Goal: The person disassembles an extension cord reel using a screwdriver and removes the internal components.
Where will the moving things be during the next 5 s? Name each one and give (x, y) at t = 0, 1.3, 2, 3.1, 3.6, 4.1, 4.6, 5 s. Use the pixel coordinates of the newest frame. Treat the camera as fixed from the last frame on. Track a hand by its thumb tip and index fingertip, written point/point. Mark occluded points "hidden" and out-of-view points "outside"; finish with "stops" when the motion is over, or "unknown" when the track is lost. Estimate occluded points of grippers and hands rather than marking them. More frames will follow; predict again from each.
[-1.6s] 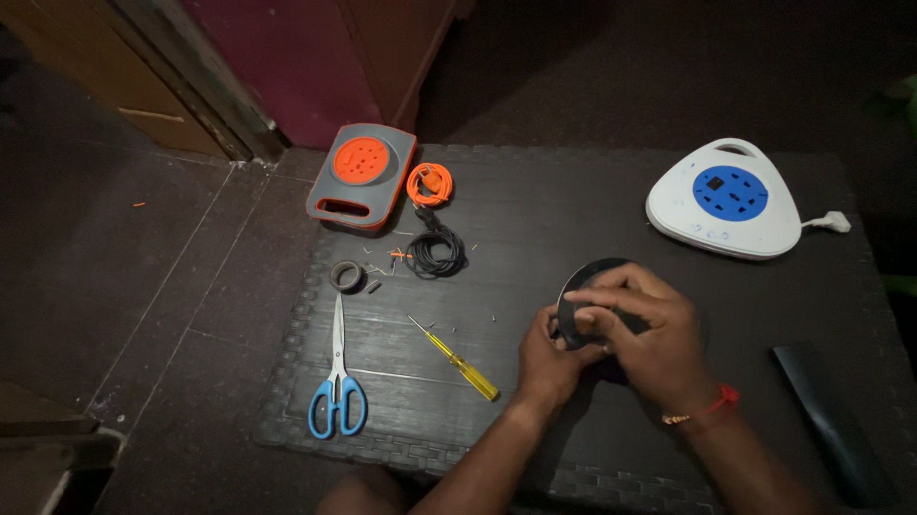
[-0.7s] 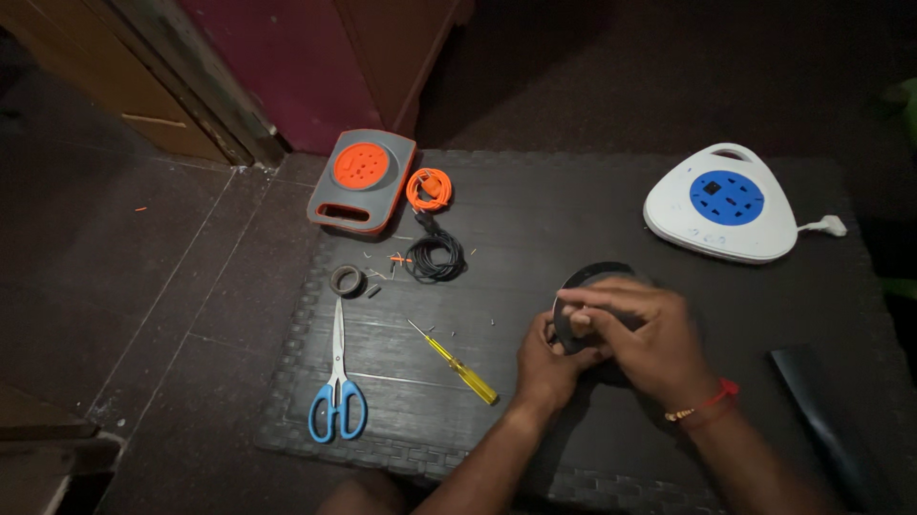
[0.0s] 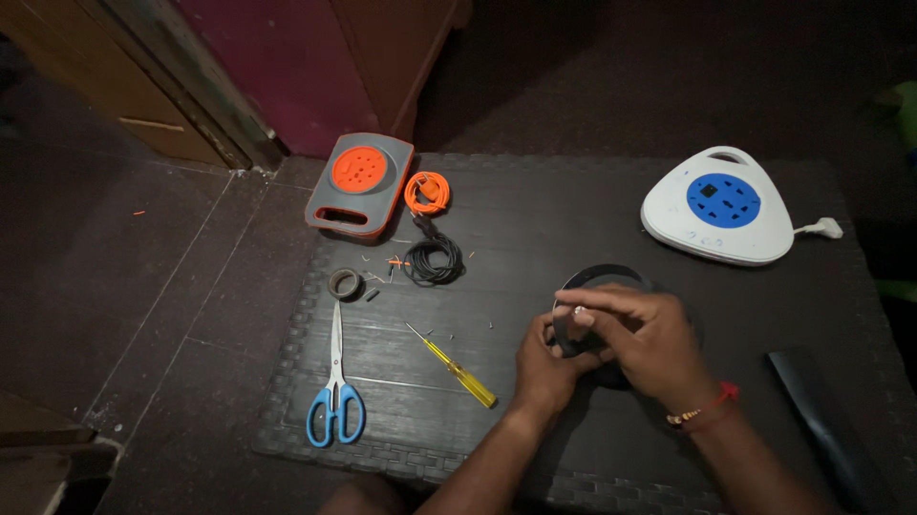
black round extension cord reel: (609, 315) (614, 312) (648, 321) (632, 322) (611, 301) (596, 289) stops
amber-handled screwdriver: (576, 322) (521, 340) (529, 271) (676, 332) (661, 293) (622, 291) (604, 298) (607, 300)
left hand: (608, 352)/(572, 315) (601, 348)/(574, 321) (606, 325)/(599, 323) (594, 329)/(606, 328) (574, 322)/(584, 312) (561, 317)/(568, 303) stops
right hand: (578, 314)/(562, 300) (586, 319)/(578, 306) (568, 331)/(547, 292) (659, 344)/(712, 275) (642, 304)/(699, 243) (615, 299)/(635, 250) (588, 307)/(601, 273) (591, 300)/(601, 275)

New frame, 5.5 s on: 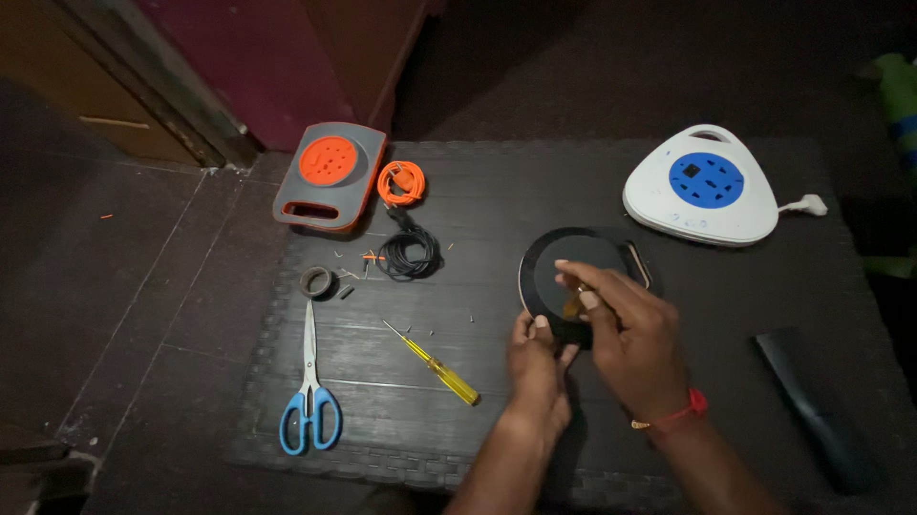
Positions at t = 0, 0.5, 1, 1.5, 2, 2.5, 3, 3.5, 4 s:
black round extension cord reel: (576, 283) (577, 286) (579, 287) (579, 287) (582, 288) (597, 301) stops
amber-handled screwdriver: (573, 305) (577, 306) (584, 304) (574, 308) (587, 305) (641, 315) (599, 305) (583, 306) hidden
left hand: (540, 315)/(548, 300) (539, 313)/(549, 299) (541, 316)/(552, 302) (541, 313)/(553, 298) (549, 318)/(542, 297) (600, 328)/(580, 309) (598, 330)/(589, 310) (600, 328)/(591, 311) (589, 339)/(585, 321)
right hand: (581, 288)/(562, 262) (589, 291)/(569, 268) (600, 287)/(582, 267) (583, 294)/(573, 273) (595, 288)/(594, 267) (660, 269)/(660, 251) (616, 284)/(623, 261) (599, 288)/(600, 271) (570, 303)/(567, 282)

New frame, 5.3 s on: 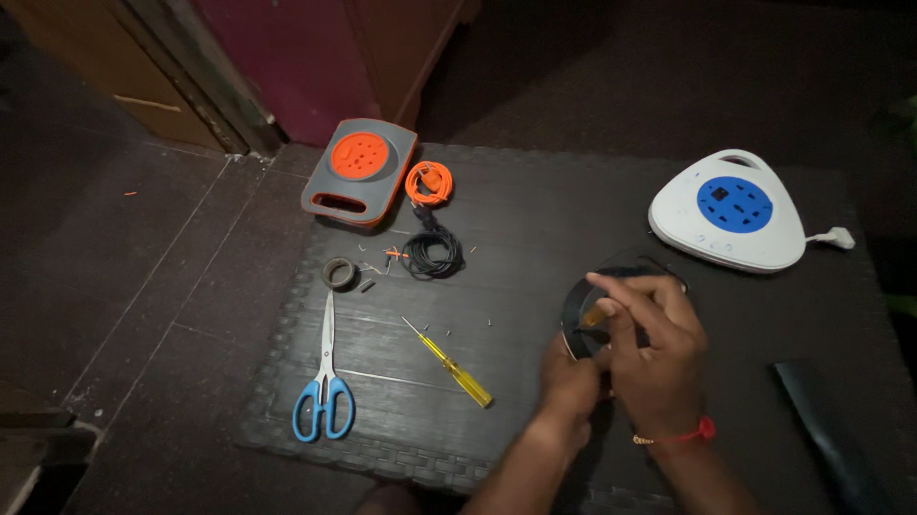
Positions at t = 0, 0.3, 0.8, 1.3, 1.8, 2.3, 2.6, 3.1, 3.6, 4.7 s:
black round extension cord reel: (618, 313) (618, 318) (617, 314) (618, 313) (620, 314) (619, 314) (620, 316) (620, 317) (620, 316) (640, 346)
amber-handled screwdriver: (593, 316) (585, 321) (591, 316) (595, 315) (597, 314) (595, 316) (595, 315) (595, 316) (602, 312) (667, 341)
left hand: (616, 344)/(608, 325) (613, 346)/(607, 327) (615, 342)/(603, 318) (614, 341)/(607, 323) (617, 344)/(607, 319) (619, 341)/(608, 323) (618, 343)/(603, 326) (621, 347)/(610, 319) (623, 344)/(607, 324) (637, 372)/(628, 363)
right hand: (603, 297)/(594, 275) (595, 305)/(578, 284) (601, 306)/(592, 287) (615, 300)/(604, 284) (609, 303)/(602, 279) (610, 299)/(598, 281) (609, 305)/(601, 282) (604, 305)/(595, 282) (624, 298)/(610, 276) (709, 290)/(704, 275)

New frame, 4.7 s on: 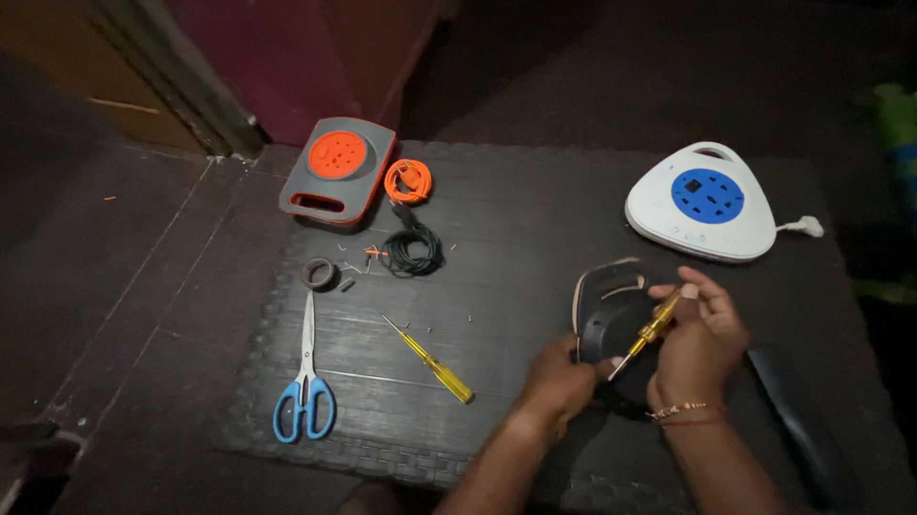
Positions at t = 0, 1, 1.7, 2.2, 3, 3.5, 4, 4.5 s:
black round extension cord reel: (620, 340) (580, 346) (564, 357) (581, 345) (603, 371) (603, 369) (596, 362) (595, 363)
amber-handled screwdriver: (646, 335) (652, 320) (642, 294) (658, 279) (641, 293) (626, 304) (606, 305) (604, 303)
left hand: (617, 366)/(609, 357) (575, 329)/(542, 301) (557, 337)/(534, 311) (529, 293)/(518, 323) (585, 346)/(559, 327) (590, 347)/(576, 326) (585, 346)/(566, 328) (584, 341)/(565, 326)
right hand: (686, 284)/(681, 269) (662, 272)/(667, 253) (663, 271)/(684, 251) (682, 267)/(698, 248) (671, 277)/(646, 256) (649, 287)/(617, 268) (614, 288)/(603, 265) (616, 289)/(604, 269)

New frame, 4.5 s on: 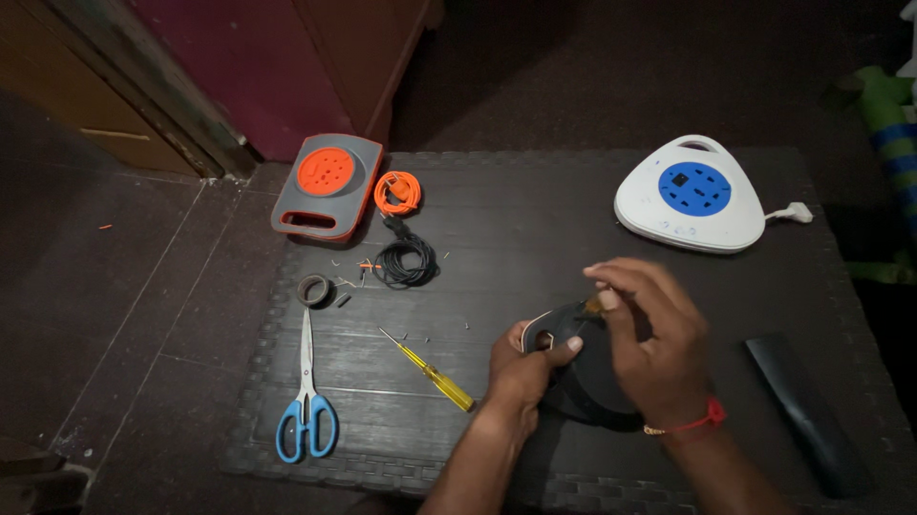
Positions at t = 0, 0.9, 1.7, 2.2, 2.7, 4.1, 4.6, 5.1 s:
left hand: (580, 342)/(560, 328) (589, 353)/(561, 345) (591, 358)/(560, 340) (588, 355)/(558, 339) (602, 365)/(570, 345) (602, 366)/(578, 338) stops
right hand: (605, 290)/(591, 271) (594, 286)/(584, 260) (606, 294)/(594, 272) (610, 294)/(583, 278) (595, 306)/(599, 275) (607, 296)/(587, 275) (600, 298)/(581, 283) (610, 293)/(588, 277)

